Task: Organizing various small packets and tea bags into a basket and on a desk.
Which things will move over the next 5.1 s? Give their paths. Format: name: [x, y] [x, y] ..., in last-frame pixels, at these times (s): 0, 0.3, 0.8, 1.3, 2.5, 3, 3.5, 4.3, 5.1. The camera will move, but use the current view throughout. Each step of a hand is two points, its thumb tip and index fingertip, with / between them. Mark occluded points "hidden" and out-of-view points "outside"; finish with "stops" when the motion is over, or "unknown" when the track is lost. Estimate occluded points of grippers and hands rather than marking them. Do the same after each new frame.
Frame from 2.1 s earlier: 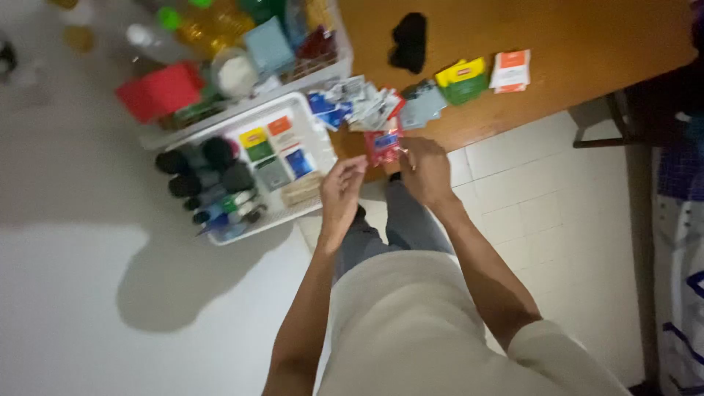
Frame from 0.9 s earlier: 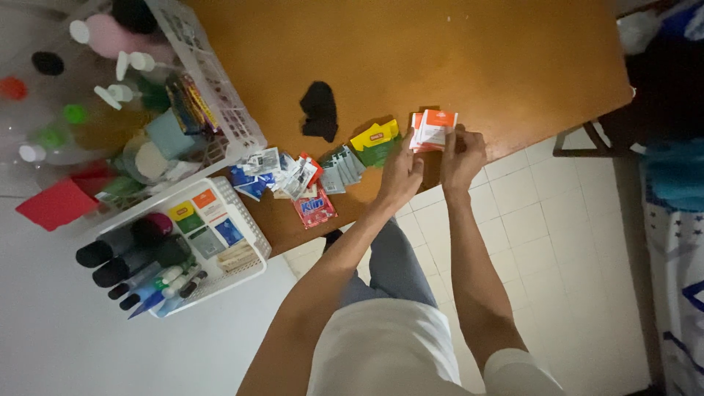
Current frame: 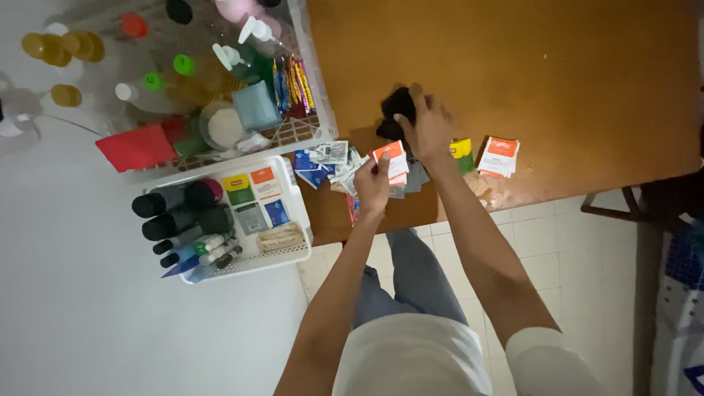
black cloth: [396, 112] [414, 109] [506, 99] [519, 100] [286, 255] [288, 288] [368, 208] [390, 126] [390, 129]
orange and white tea packet: [391, 160] [410, 156] [495, 154] [493, 151] [281, 238] [289, 240] [342, 193] [303, 218] [256, 224]
left hand: [388, 155]/[384, 169] [406, 148]/[403, 154] [493, 143]/[482, 154] [476, 136]/[479, 141] [264, 236]/[278, 219] [274, 232]/[304, 216] [328, 192]/[332, 193] [283, 221]/[289, 218] [233, 229]/[244, 222]
right hand: [397, 117]/[414, 88] [431, 100]/[434, 93] [533, 97]/[540, 93] [551, 106]/[560, 102] [296, 275]/[288, 259] [311, 299]/[288, 285] [387, 225]/[368, 205] [381, 139]/[384, 129] [254, 232]/[261, 230]

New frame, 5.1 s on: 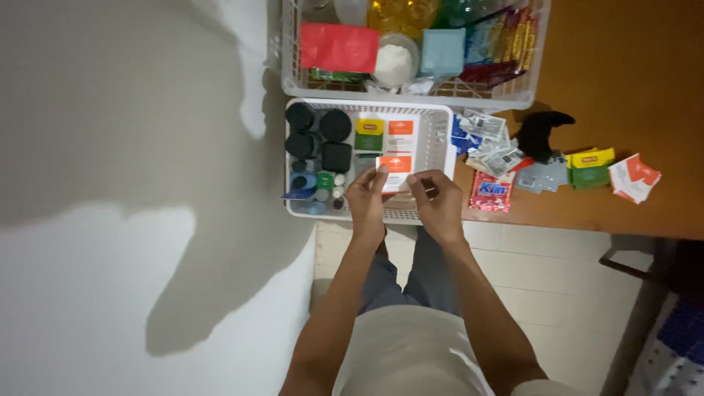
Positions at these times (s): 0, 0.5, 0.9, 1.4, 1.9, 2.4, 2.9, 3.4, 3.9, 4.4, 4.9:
black cloth: [539, 133] [539, 133] [539, 133] [539, 133] [539, 133] [539, 133] [529, 128] [517, 161] [460, 187] [444, 223] [525, 233]
orange and white tea packet: [394, 173] [400, 133] [407, 132] [400, 133] stops
orange and white tea packet: [629, 174] [629, 174] [629, 174] [629, 174] [629, 174] [641, 170] [494, 172] [459, 176] [426, 180] [438, 186] [472, 180]
left hand: [385, 170]/[387, 167] [374, 185]/[373, 167] [376, 183]/[375, 169] [445, 179]/[445, 167] [621, 197]/[624, 179] [651, 177]/[652, 147] [509, 162]/[502, 164] [456, 169]/[460, 154] [437, 187]/[446, 170] [448, 191]/[483, 181] [471, 166]/[477, 159]
right hand: [413, 179]/[414, 180] [411, 137]/[414, 142] [403, 151]/[407, 138] [495, 186]/[501, 172] [633, 184]/[666, 178] [667, 175]/[670, 178] [534, 140]/[552, 110] [548, 191]/[553, 175] [473, 222]/[486, 195] [459, 260]/[472, 240] [526, 247]/[533, 224]

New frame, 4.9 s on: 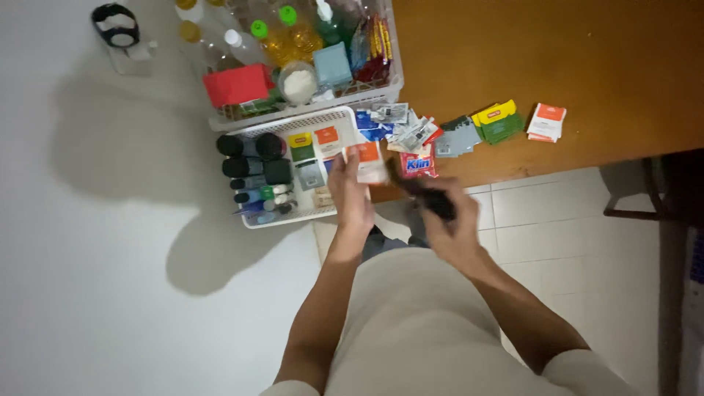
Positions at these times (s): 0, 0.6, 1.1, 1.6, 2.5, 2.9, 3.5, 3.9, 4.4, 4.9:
black cloth: [427, 196] [465, 91] [453, 82] [453, 82] [453, 82] [453, 82] [453, 82] [453, 82] [443, 105] [342, 168]
orange and white tea packet: [367, 162] [398, 154] [358, 168] [313, 151] [320, 147] stops
orange and white tea packet: [547, 121] [547, 121] [547, 121] [547, 121] [547, 121] [547, 121] [559, 124] [445, 128] [386, 154] [339, 165]
left hand: [354, 150]/[364, 143] [386, 147]/[392, 144] [345, 164]/[353, 161] [293, 198]/[286, 186] [345, 174]/[346, 165] [525, 152]/[520, 136] [534, 142]/[523, 128] [449, 125]/[446, 134] [379, 153]/[385, 147] [336, 171]/[341, 160]
right hand: [418, 207]/[415, 185] [465, 107]/[470, 82] [384, 159]/[386, 157] [325, 159]/[329, 162] [383, 159]/[387, 148] [552, 133]/[575, 132] [576, 124]/[577, 132] [483, 102]/[487, 106] [455, 93]/[459, 84] [359, 179]/[355, 168]

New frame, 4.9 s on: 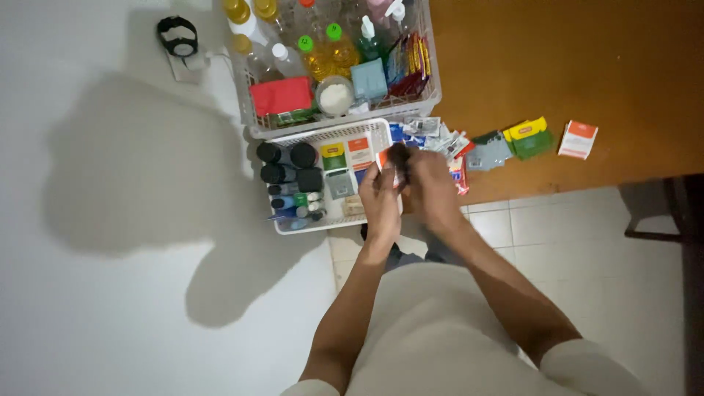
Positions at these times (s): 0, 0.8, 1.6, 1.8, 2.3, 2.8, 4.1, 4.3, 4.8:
black cloth: [399, 161] [366, 204] [401, 166] [438, 159] [487, 98] [491, 102] stops
orange and white tea packet: [385, 162] [369, 175] [410, 153] [403, 163] [405, 175] [359, 194] [353, 150] stops
left hand: [388, 165]/[392, 155] [362, 178]/[394, 162] [389, 171]/[395, 166] [389, 158]/[397, 153] [392, 165]/[400, 163] [339, 190]/[348, 189] [316, 222]/[314, 205] [318, 220]/[317, 204] [358, 195]/[357, 181]
right hand: [412, 174]/[410, 162] [386, 208]/[378, 190] [417, 190]/[408, 168] [451, 180]/[441, 160] [490, 106]/[492, 93] [367, 196]/[373, 196] [346, 197]/[351, 183] [344, 199]/[351, 187] [382, 194]/[384, 177]

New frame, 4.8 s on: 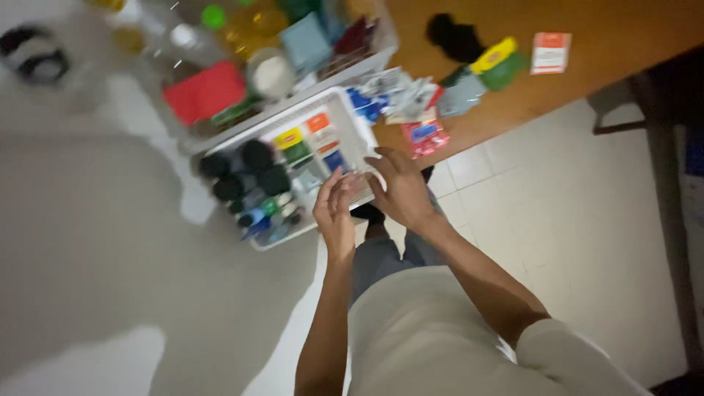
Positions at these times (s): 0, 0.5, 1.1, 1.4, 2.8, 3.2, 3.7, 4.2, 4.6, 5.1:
black cloth: [454, 38] [454, 38] [454, 38] [454, 38] [372, 162] [355, 219] [453, 123] [446, 114] [462, 38] [458, 43]
orange and white tea packet: [550, 53] [550, 53] [572, 51] [491, 77] [360, 185] [361, 182] [396, 148] [435, 100] [408, 136] [349, 167]
left hand: [345, 186]/[339, 169] [509, 113]/[508, 102] [531, 89]/[523, 83] [510, 61]/[500, 60] [338, 187]/[360, 160] [361, 178]/[400, 149] [377, 143]/[379, 144] [422, 116]/[426, 105] [396, 135]/[396, 126] [335, 175]/[339, 168]
right hand: [371, 178]/[368, 159] [559, 69]/[590, 58] [585, 53]/[589, 62] [518, 71]/[524, 74] [394, 200]/[381, 175] [384, 237]/[367, 215] [464, 158]/[462, 131] [469, 142]/[466, 112] [473, 52]/[467, 33] [388, 150]/[386, 145]

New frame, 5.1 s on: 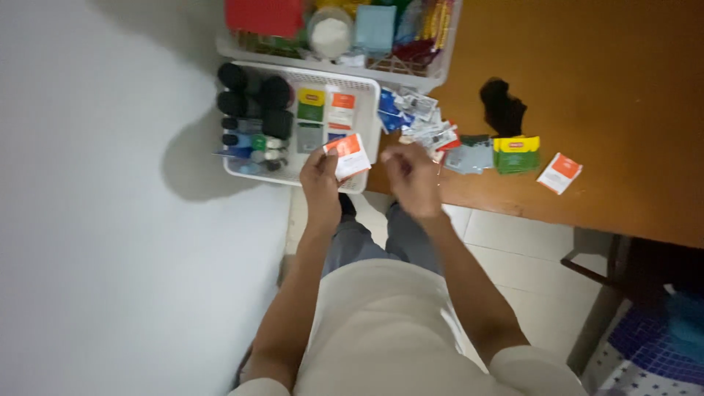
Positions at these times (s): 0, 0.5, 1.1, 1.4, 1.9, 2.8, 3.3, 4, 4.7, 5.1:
black cloth: [502, 108] [502, 108] [502, 108] [502, 108] [502, 108] [502, 108] [502, 108] [472, 125] [385, 137] [380, 145]
orange and white tea packet: [349, 155] [332, 120] [339, 112] [343, 113] [341, 118] stops
orange and white tea packet: [560, 173] [560, 173] [560, 173] [560, 173] [560, 173] [563, 176] [509, 170] [401, 151] [357, 158] [368, 147]
left hand: [333, 153]/[339, 150] [273, 160]/[272, 146] [260, 164]/[266, 155] [269, 168]/[273, 158] [346, 169]/[350, 159] [513, 197]/[511, 193] [521, 167]/[516, 159] [395, 149]/[404, 143] [329, 154]/[337, 147] [360, 142]/[370, 138]
right hand: [388, 159]/[389, 154] [336, 138]/[339, 143] [329, 127]/[339, 112] [328, 131]/[330, 119] [397, 169]/[402, 157] [575, 186]/[581, 188] [531, 180]/[528, 181] [480, 137]/[482, 119] [388, 159]/[389, 139] [382, 159]/[384, 139]

